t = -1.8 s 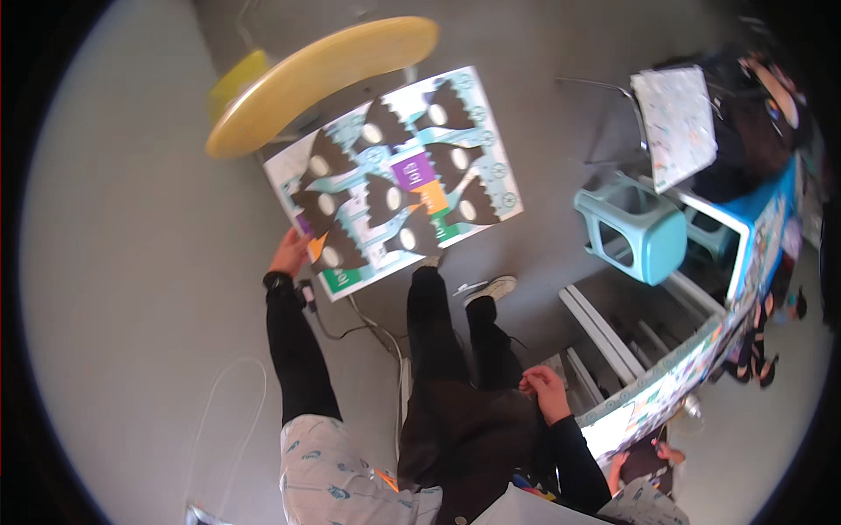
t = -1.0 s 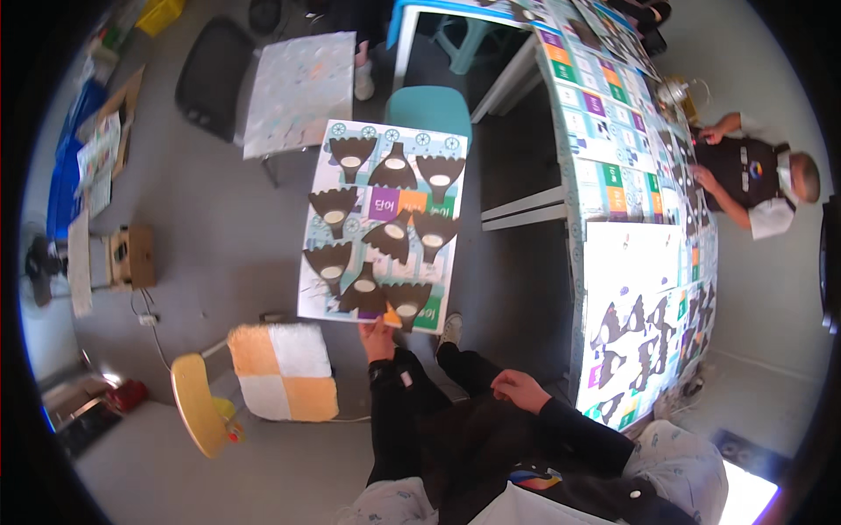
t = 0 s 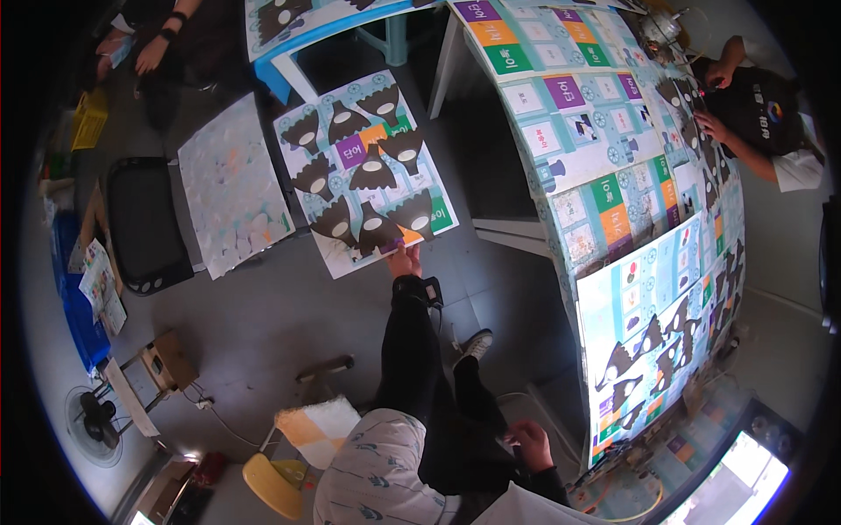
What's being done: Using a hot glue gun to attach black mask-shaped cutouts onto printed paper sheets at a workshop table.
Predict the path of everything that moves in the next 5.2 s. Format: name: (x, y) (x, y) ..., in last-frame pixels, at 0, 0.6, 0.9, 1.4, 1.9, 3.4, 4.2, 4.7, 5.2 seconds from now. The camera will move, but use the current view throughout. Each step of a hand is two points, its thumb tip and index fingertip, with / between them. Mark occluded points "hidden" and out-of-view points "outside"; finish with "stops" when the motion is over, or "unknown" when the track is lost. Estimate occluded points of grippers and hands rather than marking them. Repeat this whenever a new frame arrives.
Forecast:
printed paper sheet loaded with black cutouts: (364, 173) (421, 148) stops
black glue gun with hoses: hidden (627, 486) (627, 486) (638, 477) (718, 423) (700, 383) (693, 390) (704, 399) (686, 462)
black mask-shaped cutout: hidden (682, 375) (682, 375) (682, 375) (675, 367) (669, 370) (669, 370) (671, 372) (669, 353)
left hand: (398, 242)/(388, 237) (408, 298)/(407, 299) (530, 330)/(527, 320) (644, 323)/(646, 313) (652, 358)/(670, 353) (642, 359)/(662, 359) (642, 359)/(663, 359) (643, 370)/(660, 356) (643, 351)/(654, 332)
right hand: (515, 430)/(511, 428) (565, 447)/(564, 446) (586, 483)/(600, 483) (595, 482)/(611, 480) (676, 448)/(676, 436) (666, 391)/(658, 392) (660, 394)/(651, 397) (666, 410)/(661, 407) (647, 471)/(646, 463)

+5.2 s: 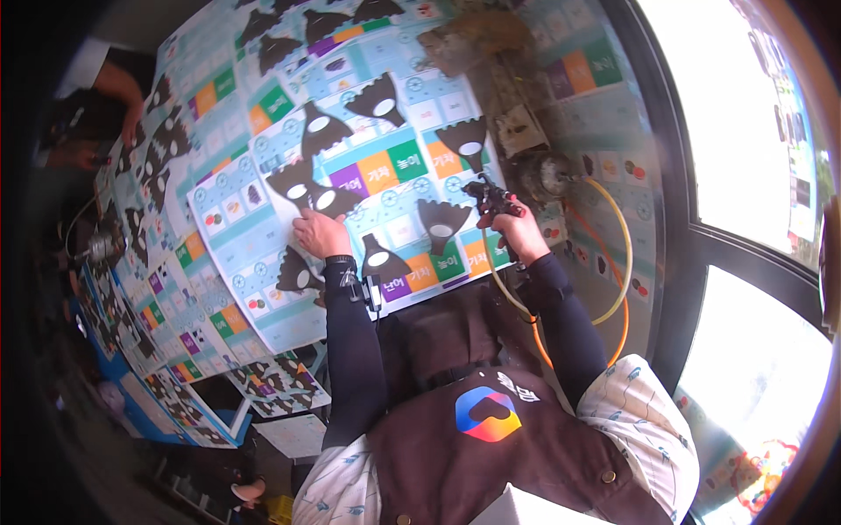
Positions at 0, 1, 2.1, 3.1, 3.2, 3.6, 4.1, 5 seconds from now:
black glue gun with hoses: (491, 199) (437, 174) (422, 171) (436, 167) (436, 171) (450, 110) (399, 87) (405, 81)
black mask-shaped cutout: (465, 140) (395, 165) (397, 165) (397, 166) (397, 167) (395, 175) stops
left hand: (341, 215)/(316, 213) (378, 183)/(371, 161) (381, 182)/(374, 161) (381, 183)/(374, 161) (381, 182)/(373, 161) (364, 138)/(348, 119) (359, 130)/(356, 102) (357, 132)/(357, 104)
right hand: (497, 223)/(488, 210) (447, 195)/(442, 188) (430, 184)/(432, 191) (445, 182)/(449, 187) (446, 187)/(449, 192) (465, 138)/(454, 132) (406, 102)/(408, 109) (413, 95)/(419, 104)

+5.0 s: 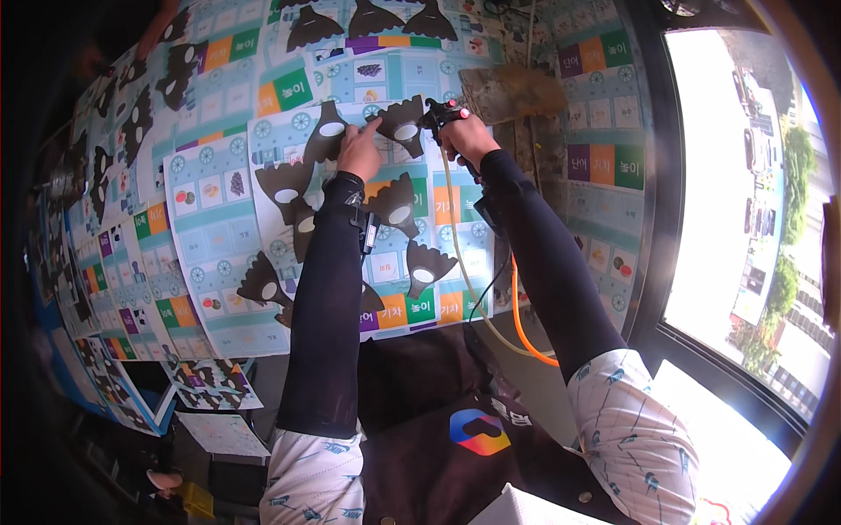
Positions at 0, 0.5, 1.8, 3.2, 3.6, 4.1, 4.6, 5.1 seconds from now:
black glue gun with hoses: (442, 117) (442, 127) (361, 116) (358, 119) (381, 129) (298, 170) (282, 176) (291, 166)
left hand: (369, 147)/(378, 118) (370, 147)/(379, 118) (339, 164)/(324, 143) (333, 163)/(317, 150) (286, 183)/(281, 154) (256, 183)/(246, 175) (263, 182)/(252, 174) (263, 183)/(253, 175)
right hand: (444, 134)/(446, 145) (445, 145)/(447, 154) (368, 133)/(370, 143) (365, 135)/(367, 146) (384, 157)/(375, 152) (307, 191)/(311, 197) (294, 190)/(300, 200) (302, 184)/(308, 193)

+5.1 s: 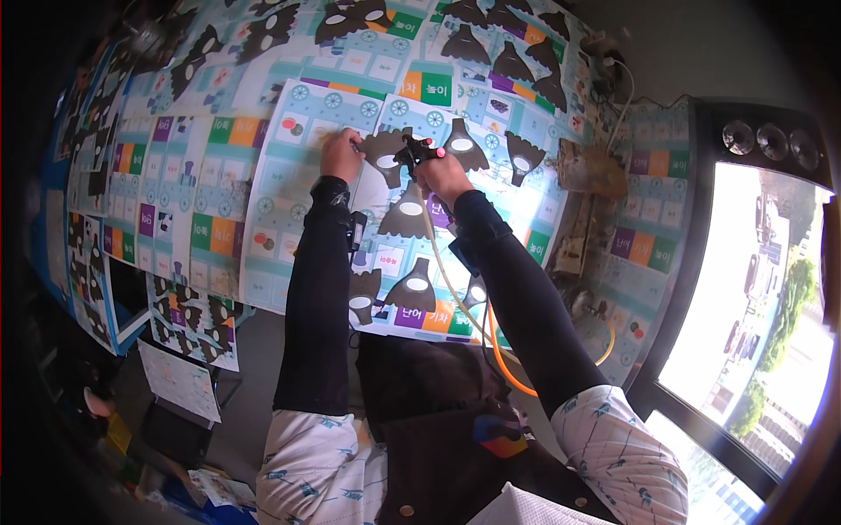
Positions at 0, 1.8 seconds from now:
black glue gun with hoses: (418, 152) (508, 292)
black mask-shaped cutout: (384, 154) (350, 133)
left hand: (361, 155)/(357, 143) (283, 291)/(281, 285)
right hand: (420, 171)/(422, 182) (511, 307)/(518, 295)

